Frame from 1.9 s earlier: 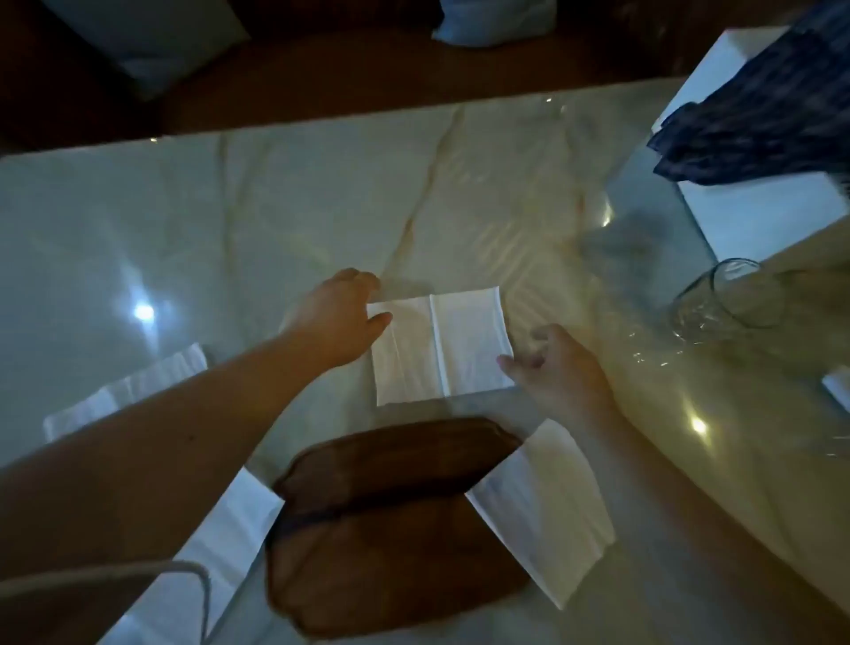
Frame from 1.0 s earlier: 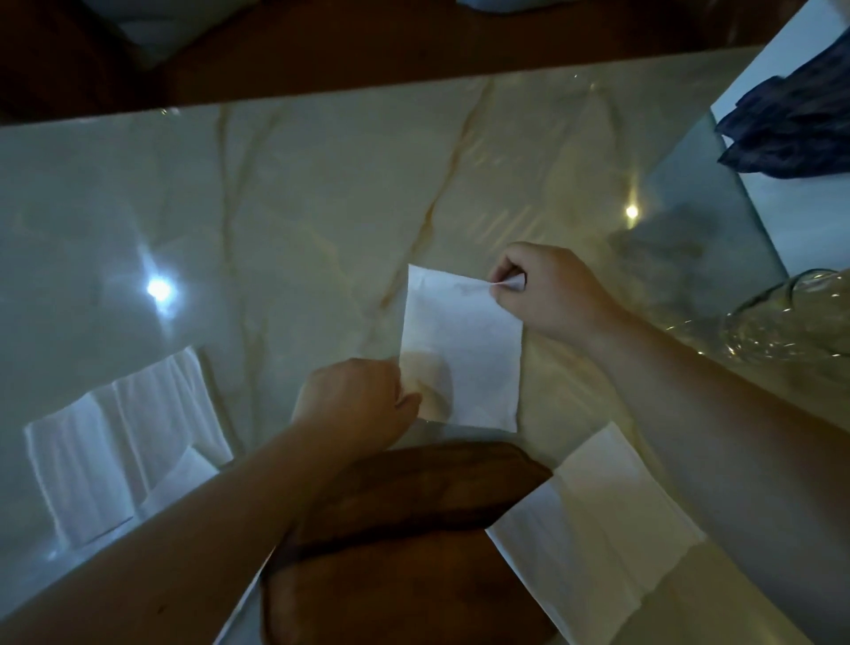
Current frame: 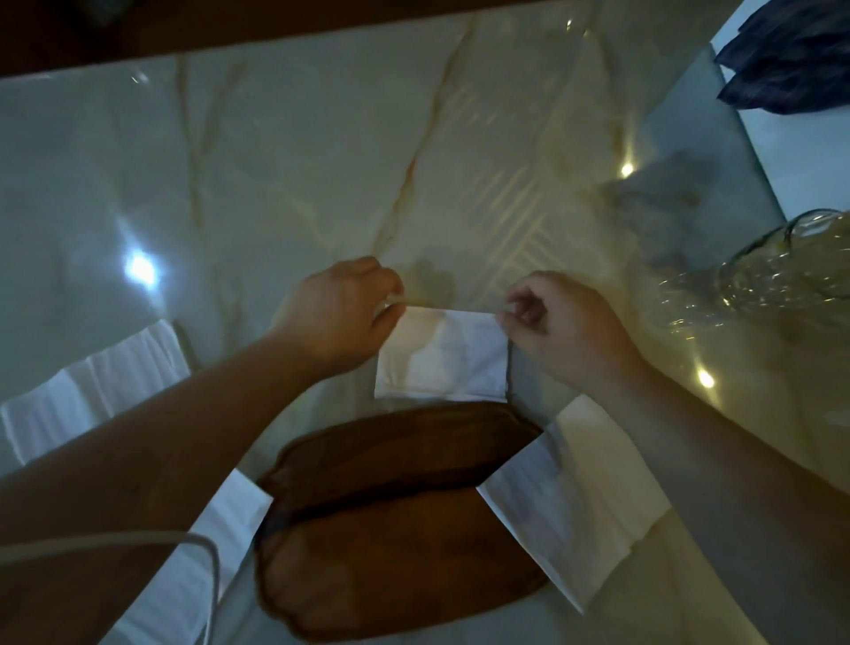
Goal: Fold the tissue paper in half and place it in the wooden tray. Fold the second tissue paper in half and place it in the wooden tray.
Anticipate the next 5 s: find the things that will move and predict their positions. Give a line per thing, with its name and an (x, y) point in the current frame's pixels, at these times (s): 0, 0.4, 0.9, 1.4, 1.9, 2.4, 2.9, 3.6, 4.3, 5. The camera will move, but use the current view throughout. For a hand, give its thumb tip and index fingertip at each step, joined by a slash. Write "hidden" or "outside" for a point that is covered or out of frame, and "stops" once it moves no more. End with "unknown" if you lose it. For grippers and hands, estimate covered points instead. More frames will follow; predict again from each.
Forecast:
white tissue paper: (444, 354) (448, 357) (408, 436) (386, 509) (405, 530) stops
white tissue paper: (574, 499) (574, 499) (574, 499) (574, 499) (574, 499) (581, 490) (627, 463) (651, 447) (613, 437) (549, 451)
left hand: (406, 297)/(400, 289) (414, 310)/(411, 304) (344, 402)/(347, 398) (333, 482)/(335, 467) (468, 523)/(457, 482) (600, 417)/(590, 380) (649, 374)/(641, 366) (629, 432)/(604, 418) (613, 410)/(605, 371) (525, 421)/(530, 416)
right hand: (498, 316)/(508, 305) (497, 320)/(502, 317) (461, 380)/(462, 377) (428, 469)/(426, 462) (639, 433)/(655, 415) (663, 469)/(675, 468) (716, 423)/(722, 422) (727, 468)/(714, 451) (687, 424)/(690, 410) (621, 425)/(643, 423)

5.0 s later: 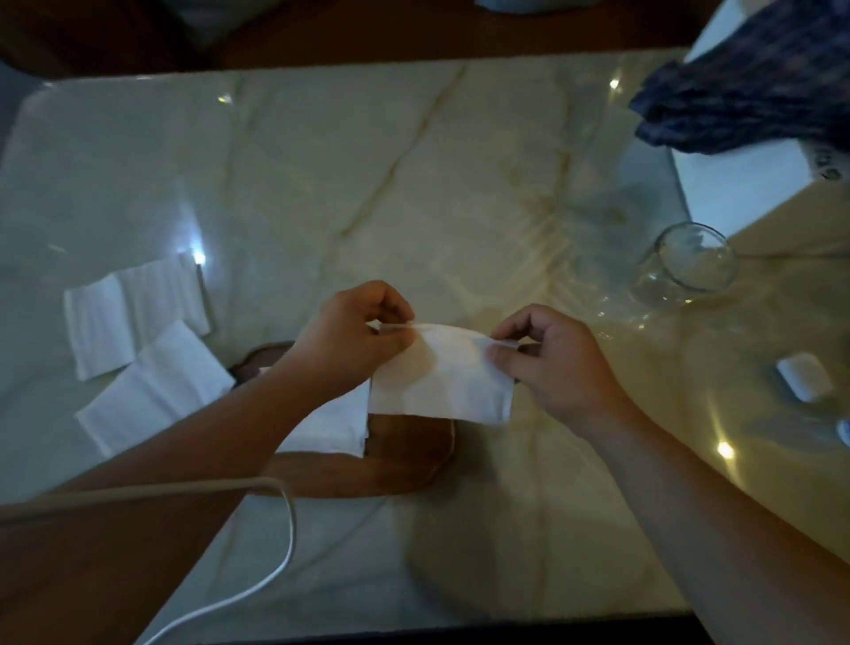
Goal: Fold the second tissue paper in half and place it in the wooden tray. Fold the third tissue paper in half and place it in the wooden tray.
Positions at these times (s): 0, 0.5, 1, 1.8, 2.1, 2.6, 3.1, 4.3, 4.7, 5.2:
white tissue paper: (444, 375) (307, 413) (304, 413) (306, 409) (290, 421) (290, 421) (290, 421) (290, 421) (290, 421) hidden
white tissue paper: (157, 392) (157, 392) (157, 392) (157, 392) (157, 392) (160, 407) (121, 421) (133, 430) (181, 402) (303, 416)
left hand: (412, 331)/(411, 321) (274, 373)/(271, 369) (272, 369)/(277, 364) (260, 373)/(257, 349) (129, 366)/(121, 346) (91, 412)/(75, 421) (75, 430)/(52, 403) (107, 413)/(104, 411) (133, 374)/(139, 371) (263, 382)/(262, 375)
right hand: (488, 350)/(495, 342) (364, 382)/(361, 379) (357, 383)/(354, 381) (334, 369)/(345, 345) (216, 353)/(238, 338) (191, 356)/(207, 359) (122, 358)/(127, 358) (151, 400)/(160, 399) (225, 368)/(214, 361) (340, 381)/(337, 374)

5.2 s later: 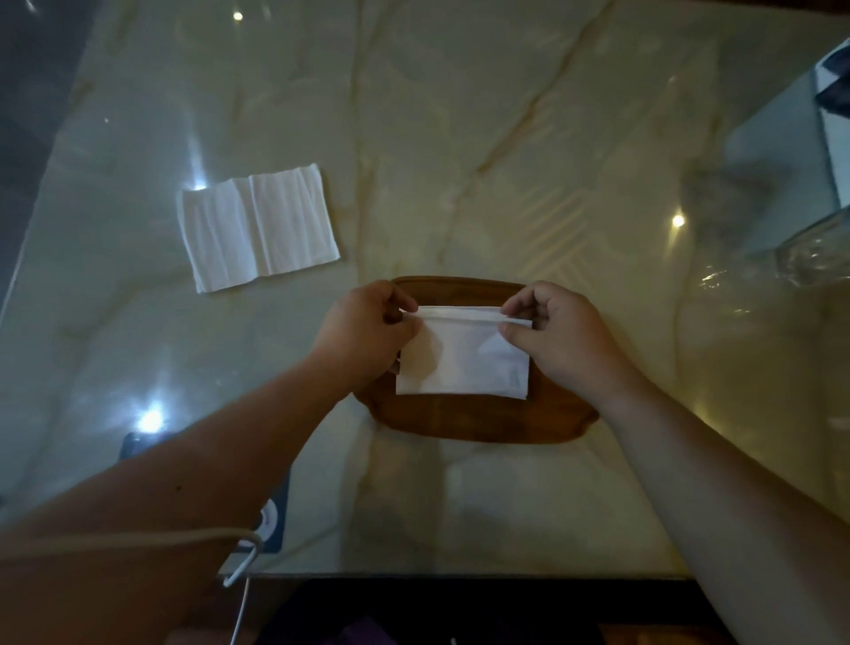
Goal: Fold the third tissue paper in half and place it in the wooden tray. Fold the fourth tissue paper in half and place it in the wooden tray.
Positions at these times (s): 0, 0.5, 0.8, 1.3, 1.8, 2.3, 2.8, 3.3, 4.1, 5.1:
white tissue paper: (258, 227) (258, 227) (258, 227) (262, 231) (267, 243) (261, 268) (265, 295) (282, 303) (418, 317) (461, 350)
left hand: (418, 316)/(416, 309) (409, 315)/(410, 298) (352, 271)/(343, 249) (194, 206)/(182, 180) (196, 238)/(186, 239) (205, 262)/(183, 268) (219, 246)/(213, 238) (243, 269)/(241, 258) (360, 284)/(360, 281) (426, 304)/(421, 288)
right hand: (500, 324)/(502, 315) (495, 327)/(500, 312) (456, 285)/(471, 271) (321, 238)/(343, 237) (327, 215)/(334, 217) (287, 222)/(294, 222) (281, 327)/(295, 321) (317, 260)/(322, 258) (457, 265)/(460, 263) (505, 313)/(509, 303)

